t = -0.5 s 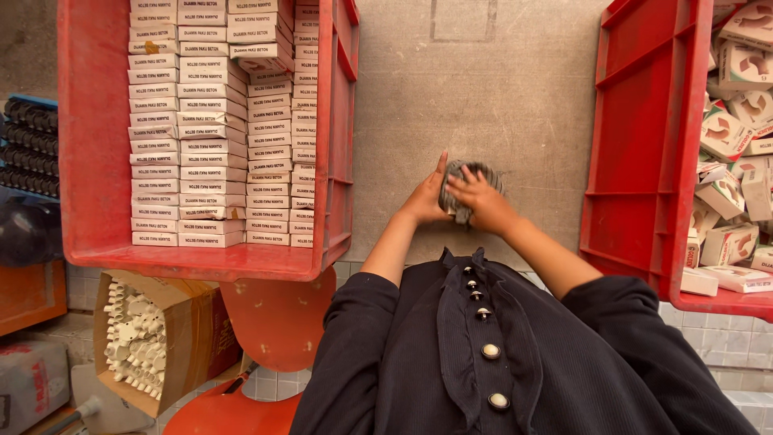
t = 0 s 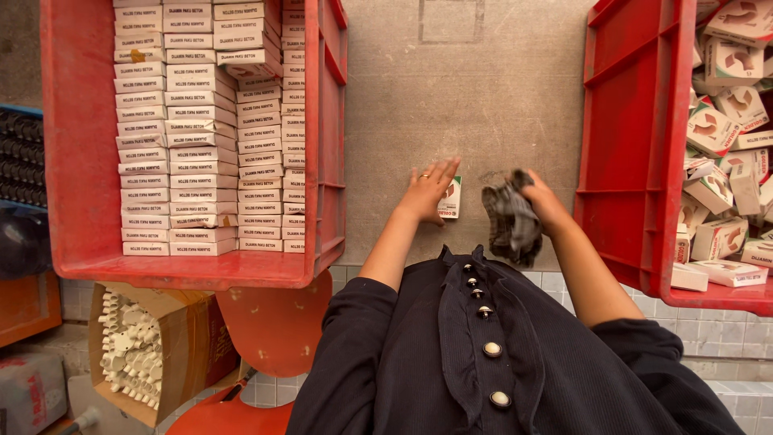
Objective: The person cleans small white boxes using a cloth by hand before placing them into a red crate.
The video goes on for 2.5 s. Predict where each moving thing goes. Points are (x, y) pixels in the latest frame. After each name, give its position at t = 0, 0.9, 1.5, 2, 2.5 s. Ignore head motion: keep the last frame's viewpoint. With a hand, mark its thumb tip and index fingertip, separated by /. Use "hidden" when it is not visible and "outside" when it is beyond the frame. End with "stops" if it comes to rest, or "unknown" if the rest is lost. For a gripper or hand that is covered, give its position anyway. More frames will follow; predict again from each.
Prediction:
dark grey cloth: (512, 221) (458, 197) (458, 202) (456, 194) (457, 194)
left hand: (440, 228)/(458, 160) (435, 221)/(433, 160) (437, 222)/(428, 159) stops
right hand: (515, 200)/(504, 173) (458, 211)/(443, 196) (450, 196)/(445, 181) (445, 189)/(427, 175) (449, 186)/(432, 178)

